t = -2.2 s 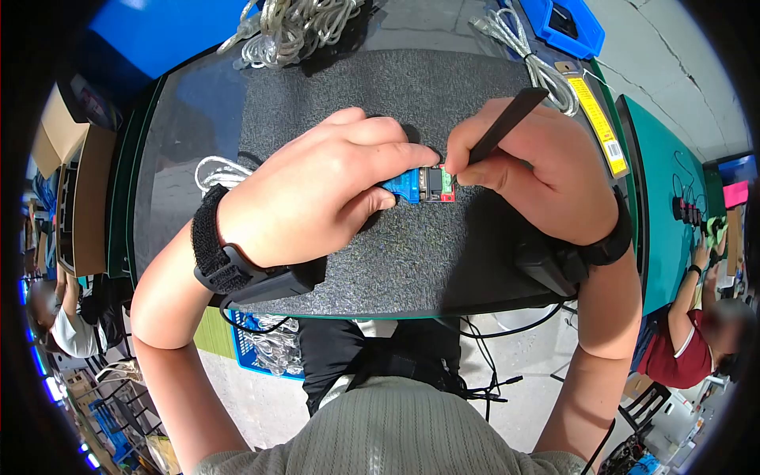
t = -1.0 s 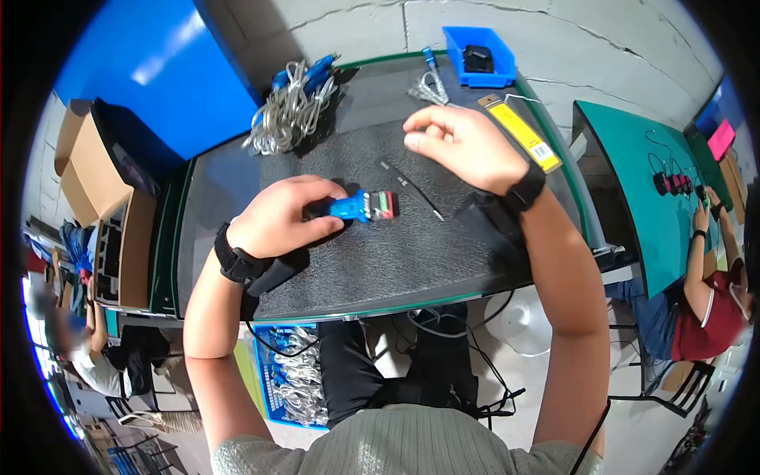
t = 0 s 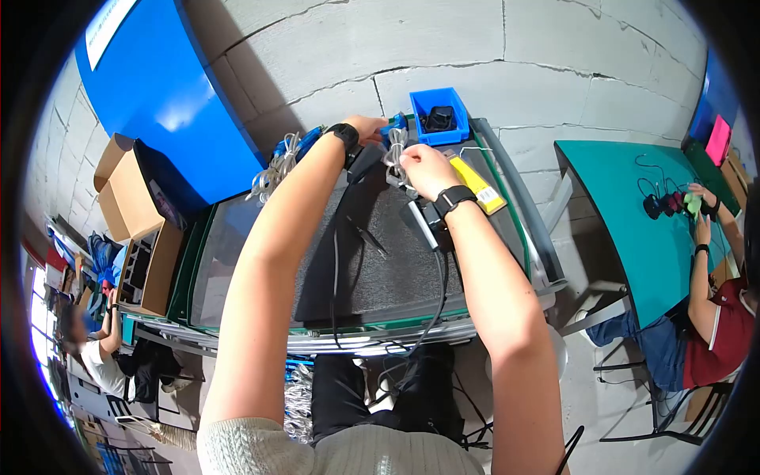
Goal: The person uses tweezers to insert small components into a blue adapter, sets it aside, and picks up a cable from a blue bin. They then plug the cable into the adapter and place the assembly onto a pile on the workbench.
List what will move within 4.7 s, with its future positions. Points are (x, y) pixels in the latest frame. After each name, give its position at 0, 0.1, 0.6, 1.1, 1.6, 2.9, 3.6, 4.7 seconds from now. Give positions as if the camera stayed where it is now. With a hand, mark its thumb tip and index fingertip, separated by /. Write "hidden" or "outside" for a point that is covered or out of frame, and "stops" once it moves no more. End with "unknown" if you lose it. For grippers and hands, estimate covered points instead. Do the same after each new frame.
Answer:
blue adapter with coiled silver cable: (387, 134) (385, 138) (396, 148) (380, 148) (379, 166) (332, 169) (285, 195) (285, 195)
blue adapter with coiled silver cable: (398, 147) (394, 149) (405, 153) (391, 146) (388, 160) (339, 167) (290, 196) (290, 196)
left hand: (391, 119)/(382, 133) (390, 124)/(379, 138) (402, 123)/(393, 126) (335, 125)/(332, 134) (404, 145)/(386, 147) (330, 185)/(335, 163) (342, 156)/(344, 140) (319, 400)/(317, 399)
right hand: (401, 157)/(405, 155) (396, 163)/(402, 156) (411, 169)/(411, 147) (402, 164)/(414, 139) (375, 176)/(394, 156) (373, 197)/(371, 190) (371, 200)/(370, 193) (402, 194)/(401, 177)

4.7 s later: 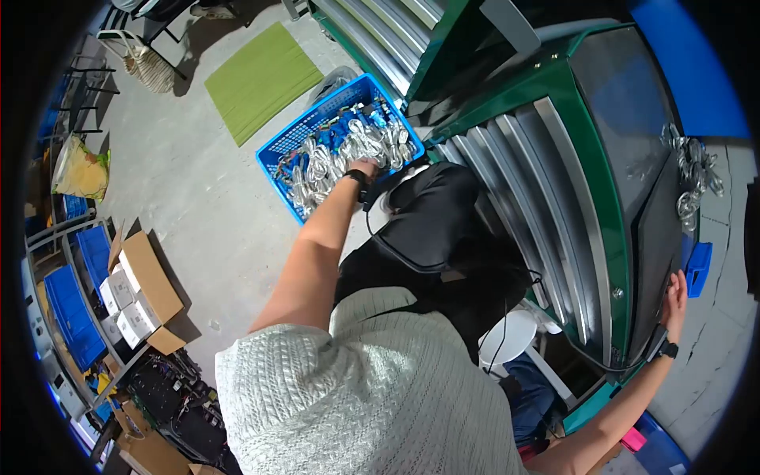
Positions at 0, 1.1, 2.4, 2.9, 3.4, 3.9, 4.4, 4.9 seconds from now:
blue adapter with coiled silver cable: (363, 154) (342, 83) (707, 291) (694, 297) (702, 289) (709, 281) stops
left hand: (376, 174)/(373, 169) (331, 104)/(337, 107) (708, 255)/(698, 256) (696, 266)/(688, 267) unknown
right hand: (674, 289)/(678, 272) (675, 291)/(679, 275) (707, 309)/(707, 301) (693, 312)/(695, 300) (738, 315)/(738, 308) (711, 301)/(713, 292) (715, 305)/(708, 281) (717, 309)/(710, 282)

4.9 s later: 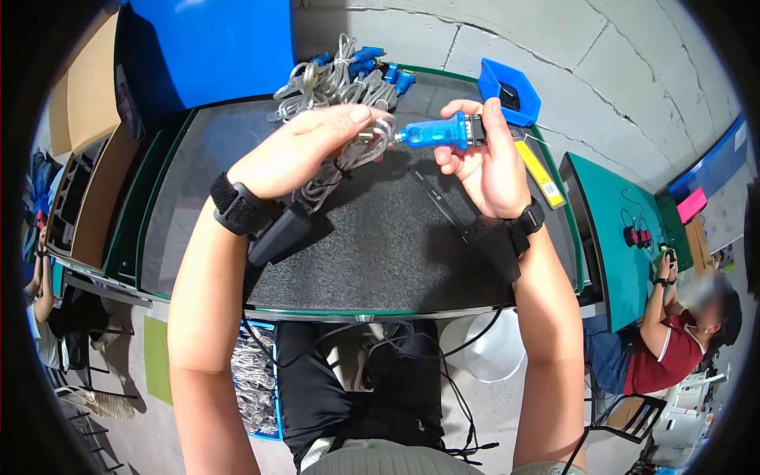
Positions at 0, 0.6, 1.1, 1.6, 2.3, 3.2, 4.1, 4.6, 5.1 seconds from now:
blue adapter with coiled silver cable: (416, 134) (416, 137) (415, 139) (407, 146) (394, 130) (395, 130) (386, 137) stops
left hand: (363, 114)/(388, 125) (380, 124)/(384, 166) (379, 115)/(380, 165) (383, 156)/(377, 148) (378, 154)/(379, 124) (377, 155)/(376, 124) (370, 152)/(360, 126) (356, 145)/(347, 128) (356, 144)/(349, 129)
right hand: (500, 97)/(443, 113) (522, 98)/(437, 108) (513, 97)/(438, 108) (496, 116)/(451, 108) (482, 122)/(451, 94) (479, 138)/(457, 92) (459, 163)/(451, 129) (452, 166)/(448, 142) (449, 166)/(444, 136)

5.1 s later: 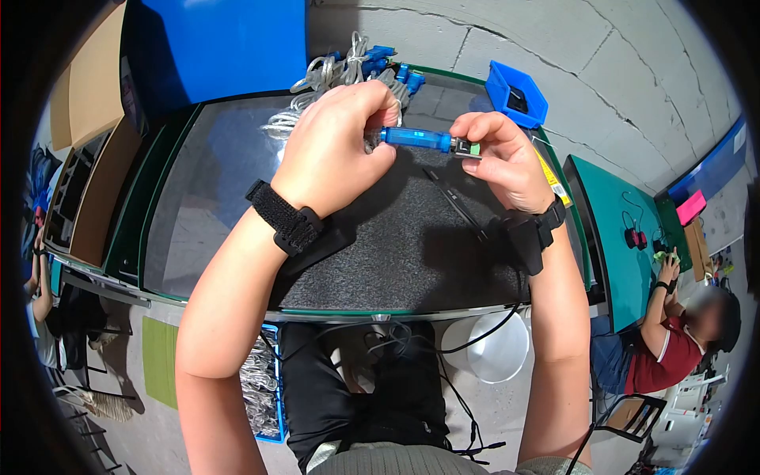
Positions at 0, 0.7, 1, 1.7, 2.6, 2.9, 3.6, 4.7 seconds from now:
blue adapter with coiled silver cable: (404, 137) (403, 137) (402, 140) (410, 139) (409, 129) (409, 125) (415, 121) (430, 107)
left hand: (378, 140)/(372, 125) (378, 141)/(373, 125) (381, 146)/(374, 128) (397, 157)/(394, 131) (396, 146)/(397, 120) (398, 139)/(395, 121) (398, 155)/(398, 104) (370, 122)/(376, 82)
right hand: (470, 166)/(466, 136) (469, 167)/(465, 135) (470, 169)/(463, 133) (456, 164)/(446, 113) (452, 152)/(445, 121) (455, 154)/(453, 109) (462, 148)/(460, 99) (480, 140)/(481, 94)

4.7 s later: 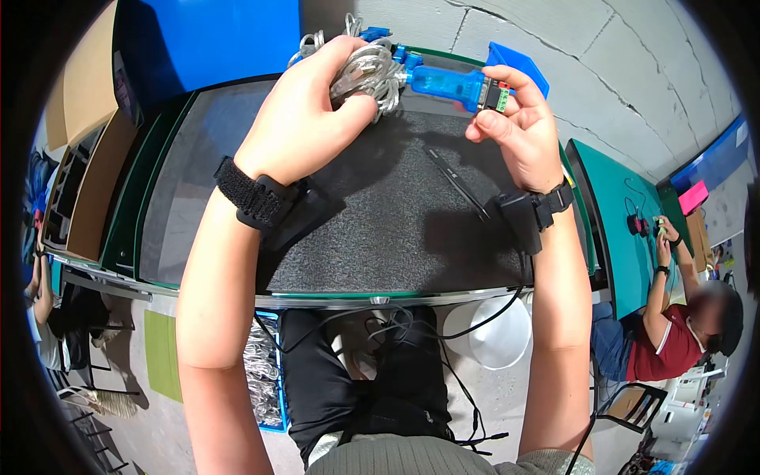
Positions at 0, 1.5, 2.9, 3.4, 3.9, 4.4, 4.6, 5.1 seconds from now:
black tweezers: (457, 183) (447, 164) (479, 120) (473, 122) stops
blue adapter with coiled silver cable: (427, 81) (392, 170) (398, 170) (398, 170) (398, 170) (397, 170) (398, 169) hidden
left hand: (365, 96)/(371, 57) (378, 181)/(384, 151) (387, 185)/(391, 157) unknown
right hand: (480, 114)/(481, 69) (461, 173)/(462, 150) (457, 141)/(457, 127) (451, 142)/(451, 129) stops

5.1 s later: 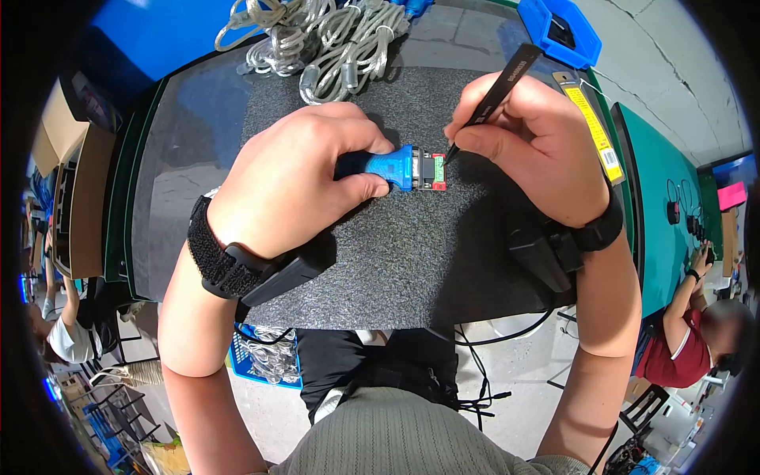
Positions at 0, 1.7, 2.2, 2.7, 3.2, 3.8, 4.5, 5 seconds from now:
right hand: (466, 135)/(461, 116) (458, 151)/(456, 126) (468, 144)/(464, 115) (460, 152)/(455, 124) (460, 157)/(458, 135) (458, 153)/(458, 134) (455, 148)/(457, 130) (454, 149)/(458, 130)

